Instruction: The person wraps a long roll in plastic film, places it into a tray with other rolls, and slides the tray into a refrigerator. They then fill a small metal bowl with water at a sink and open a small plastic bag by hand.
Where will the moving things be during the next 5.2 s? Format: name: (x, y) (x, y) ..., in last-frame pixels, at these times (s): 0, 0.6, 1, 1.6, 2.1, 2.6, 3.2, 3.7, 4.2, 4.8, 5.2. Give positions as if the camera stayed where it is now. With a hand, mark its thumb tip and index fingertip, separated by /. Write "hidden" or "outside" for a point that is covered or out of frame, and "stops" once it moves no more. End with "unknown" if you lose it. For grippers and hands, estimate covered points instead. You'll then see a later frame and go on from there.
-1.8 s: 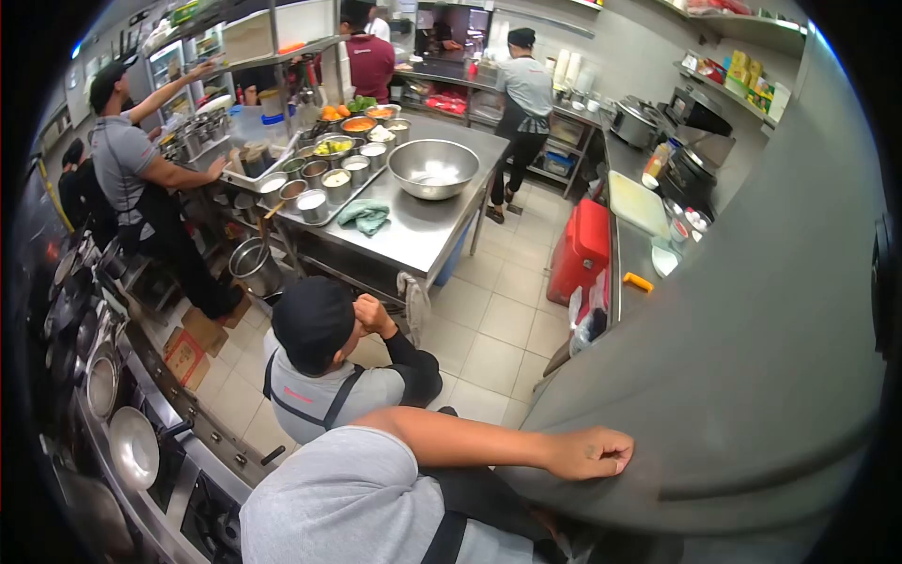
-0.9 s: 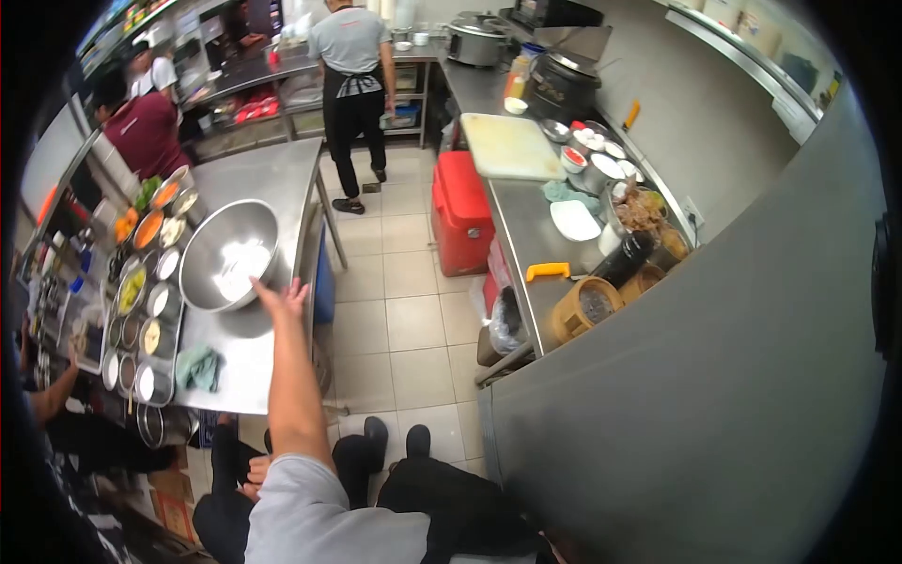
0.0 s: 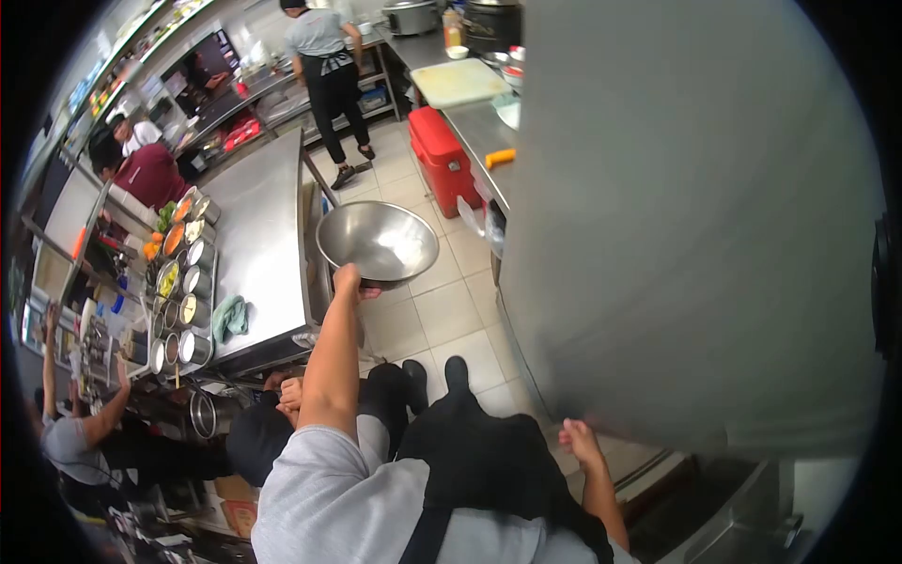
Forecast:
large steel mixing bowl: (376, 241) (473, 363) (503, 412) (531, 464) (591, 486) (606, 520) hidden hidden hidden hidden hidden
left hand: (357, 264)/(368, 269) (449, 348)/(447, 359) (476, 392)/(470, 406) (520, 436)/(510, 443) (567, 448)/(565, 442) (496, 384)/(486, 388) (566, 406)/(561, 404) (577, 412)/(572, 408) (588, 413)/(584, 407) (555, 397)/(556, 392) (544, 368)/(538, 368)
right hand: (565, 418)/(563, 421) (525, 435)/(527, 438) (529, 444)/(528, 449) (514, 499)/(512, 500) (567, 505)/(558, 505) (589, 510)/(578, 523) (597, 529)/(589, 541) (588, 526)/(584, 538) (604, 480)/(604, 486) (588, 442)/(587, 447) (556, 425)/(558, 429)

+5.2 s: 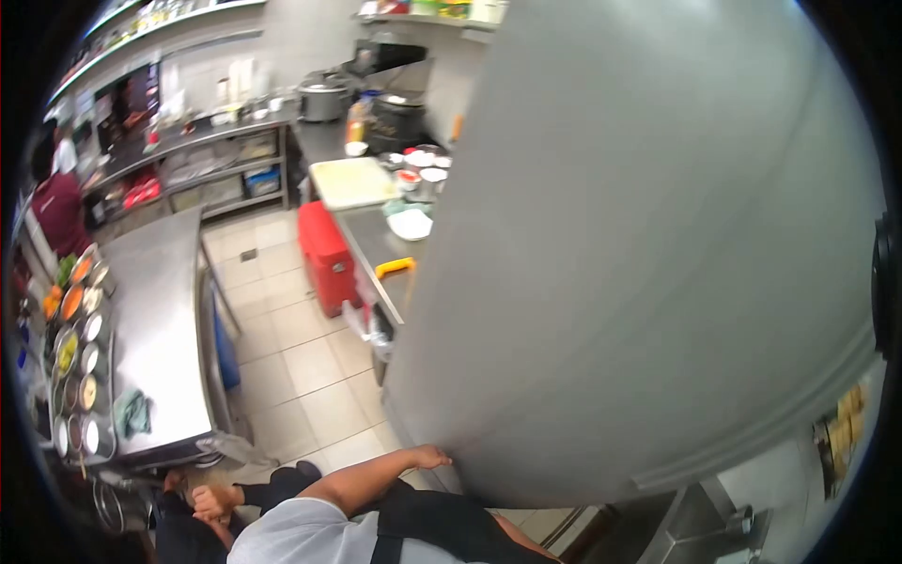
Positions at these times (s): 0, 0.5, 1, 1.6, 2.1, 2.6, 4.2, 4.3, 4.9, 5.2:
left hand: (453, 461)/(446, 461) (397, 448)/(393, 452) (370, 441)/(370, 447) (287, 362)/(289, 362) (182, 298)/(179, 300) (194, 300)/(186, 307) (192, 310)/(188, 321) (193, 303)/(188, 313) (309, 194)/(311, 194) (399, 200)/(399, 207)
right hand: (473, 508)/(475, 511) (441, 490)/(451, 489) (431, 466)/(443, 457) (416, 460)/(431, 457) (351, 412)/(360, 408) (318, 387)/(328, 386) (273, 298)/(278, 303) (273, 278)/(277, 283) (303, 234)/(309, 241) (339, 251)/(346, 260)

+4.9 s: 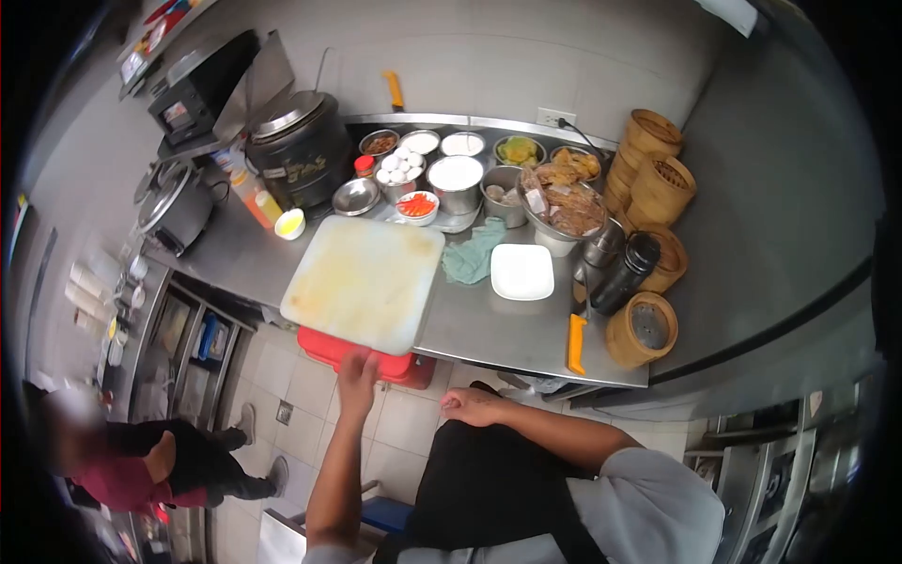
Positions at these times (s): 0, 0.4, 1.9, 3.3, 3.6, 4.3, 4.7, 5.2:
small steel pot: (603, 243) (603, 243) (609, 251) (600, 417) (620, 443) (640, 415) (616, 400) (568, 388)
kitchen knife with orange handle: (578, 316) (578, 316) (578, 316) (578, 316) (578, 316) (549, 356) (391, 336) (358, 261)
left hand: (373, 355)/(370, 348) (526, 237)/(518, 242) (547, 198)/(553, 207) (551, 365)/(555, 364) (579, 355)/(577, 341) (548, 369)/(538, 358) (407, 348)/(400, 336) (386, 267)/(362, 267)
right hand: (442, 411)/(446, 400) (528, 380)/(530, 375) (593, 246)/(596, 243) (585, 428)/(593, 429) (611, 452)/(618, 456) (645, 432)/(649, 432) (612, 419)/(616, 421) (554, 409)/(563, 409)

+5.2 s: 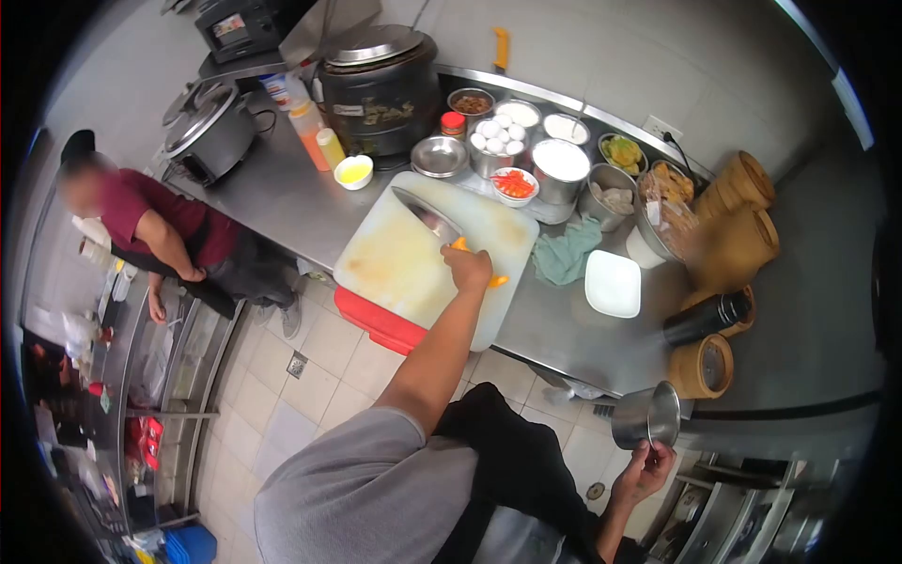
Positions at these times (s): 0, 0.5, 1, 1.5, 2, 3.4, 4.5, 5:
small steel pot: (647, 417) (681, 465) (703, 528) (714, 539) (768, 511) (822, 460) (813, 461) (813, 460)
kitchen knife with orange handle: (457, 240) (495, 232) (646, 366) hidden hidden hidden hidden hidden
left hand: (479, 249)/(448, 242) (506, 226)/(476, 227) (654, 475)/(663, 467) (711, 484)/(720, 476) (760, 491)/(765, 486) (820, 446)/(815, 450) (813, 453)/(811, 449) unknown
right hand: (645, 441)/(651, 442) (657, 480)/(668, 482) (687, 532)/(690, 534) (706, 541)/(705, 543) (765, 512)/(762, 516) (816, 465)/(816, 465) (805, 484)/(806, 486) (795, 492)/(796, 494)

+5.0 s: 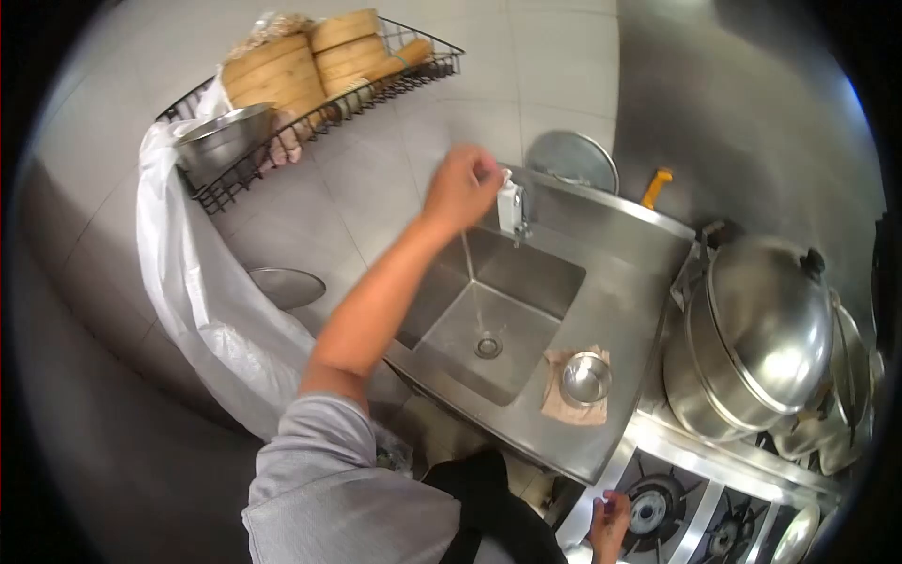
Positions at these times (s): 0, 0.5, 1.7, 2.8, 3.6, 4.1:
small knotted plastic bag of food: (278, 27) (297, 24) outside (560, 439) (560, 445) (549, 445)
left hand: (500, 169)/(487, 166) (283, 25)/(288, 28) outside (563, 436)/(575, 426) (565, 434)/(569, 420) (560, 439)/(567, 429)
right hand: (600, 501)/(608, 494) (583, 454)/(593, 448) (588, 460)/(597, 455) (573, 447)/(583, 440) (579, 425)/(585, 424) (566, 443)/(574, 437)

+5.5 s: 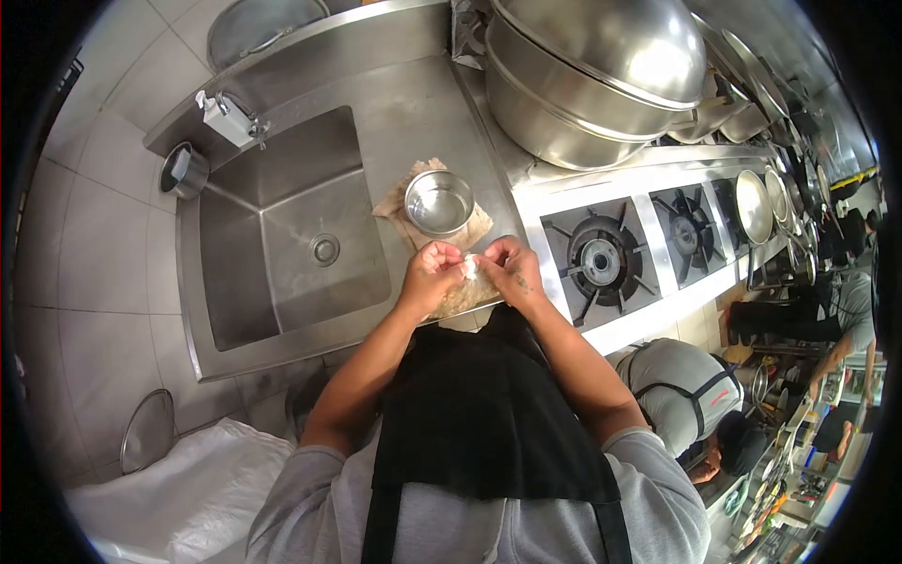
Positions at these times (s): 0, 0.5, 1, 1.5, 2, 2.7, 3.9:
left hand: (466, 265)/(459, 253) (467, 272)/(460, 259) (471, 281)/(470, 270) (472, 264)/(474, 251) (474, 268)/(475, 255) (471, 267)/(470, 259) (482, 256)/(477, 255)
right hand: (479, 257)/(484, 255) (476, 273)/(480, 263) (480, 273)/(485, 278) (486, 255)/(489, 263) (492, 255)/(491, 261) (489, 263)/(492, 259) (501, 268)/(504, 267)

